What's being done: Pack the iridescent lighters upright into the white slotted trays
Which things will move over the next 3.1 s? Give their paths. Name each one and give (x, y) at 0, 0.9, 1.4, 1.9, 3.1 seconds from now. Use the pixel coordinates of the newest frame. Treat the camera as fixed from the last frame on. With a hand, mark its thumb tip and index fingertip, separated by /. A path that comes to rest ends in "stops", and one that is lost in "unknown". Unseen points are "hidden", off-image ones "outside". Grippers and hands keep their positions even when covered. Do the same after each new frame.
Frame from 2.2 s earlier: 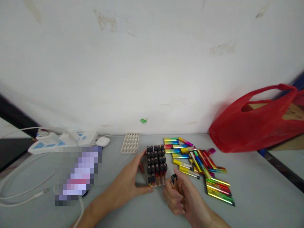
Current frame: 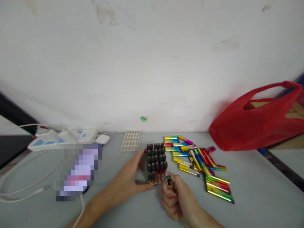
right hand: (169, 175)/(170, 194) (166, 172)/(170, 198) (162, 171)/(170, 198) (167, 172)/(170, 194) (165, 187)/(161, 182)

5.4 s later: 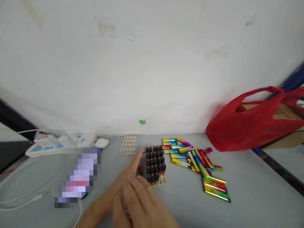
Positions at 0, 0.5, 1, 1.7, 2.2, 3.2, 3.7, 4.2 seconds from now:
iridescent lighter: hidden hidden (162, 201) (179, 153) (177, 160) (174, 168) (172, 172) (171, 173)
left hand: (148, 186)/(144, 150) (150, 204)/(144, 153) unknown
right hand: (123, 204)/(118, 197) (89, 206)/(83, 210) (145, 193)/(148, 203) (183, 147)/(174, 149) (176, 152)/(171, 157) unknown

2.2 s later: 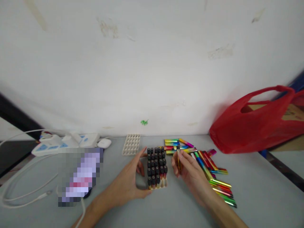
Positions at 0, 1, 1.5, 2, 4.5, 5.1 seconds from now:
iridescent lighter: (179, 161) (176, 170) (174, 174) stops

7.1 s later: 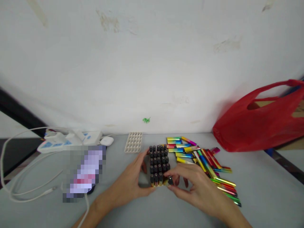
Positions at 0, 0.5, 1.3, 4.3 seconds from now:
iridescent lighter: (185, 161) (185, 161) (179, 167) (178, 169)
right hand: (168, 187)/(163, 178) (168, 183)/(164, 173) (180, 170)/(181, 168) (175, 157)/(180, 178)

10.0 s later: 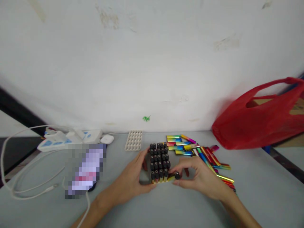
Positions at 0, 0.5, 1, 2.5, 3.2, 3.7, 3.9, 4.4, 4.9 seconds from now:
white slotted tray filled with lighters: (160, 164) (160, 165) (160, 165) (151, 148) (148, 139) (146, 137) stops
empty white slotted tray: (134, 141) (134, 141) (134, 141) (134, 141) (132, 141) (130, 151) (130, 159) (147, 171) (160, 170)
iridescent lighter: (175, 144) (175, 144) (175, 144) (175, 144) (175, 144) (175, 144) (175, 144) (167, 142) (165, 146)
left hand: (153, 184)/(153, 148) (153, 184)/(153, 148) (154, 183)/(151, 145) (145, 164)/(142, 141) (133, 156)/(135, 148) (135, 157)/(132, 163) (138, 159)/(133, 171) (155, 183)/(151, 197) (160, 207)/(172, 192)
right hand: (171, 181)/(169, 175) (169, 179)/(168, 168) (167, 192)/(168, 144) (152, 163)/(161, 129) (148, 153)/(157, 125) (146, 150)/(155, 123) (146, 151)/(155, 124) (169, 145)/(164, 140) (167, 146)/(163, 145)

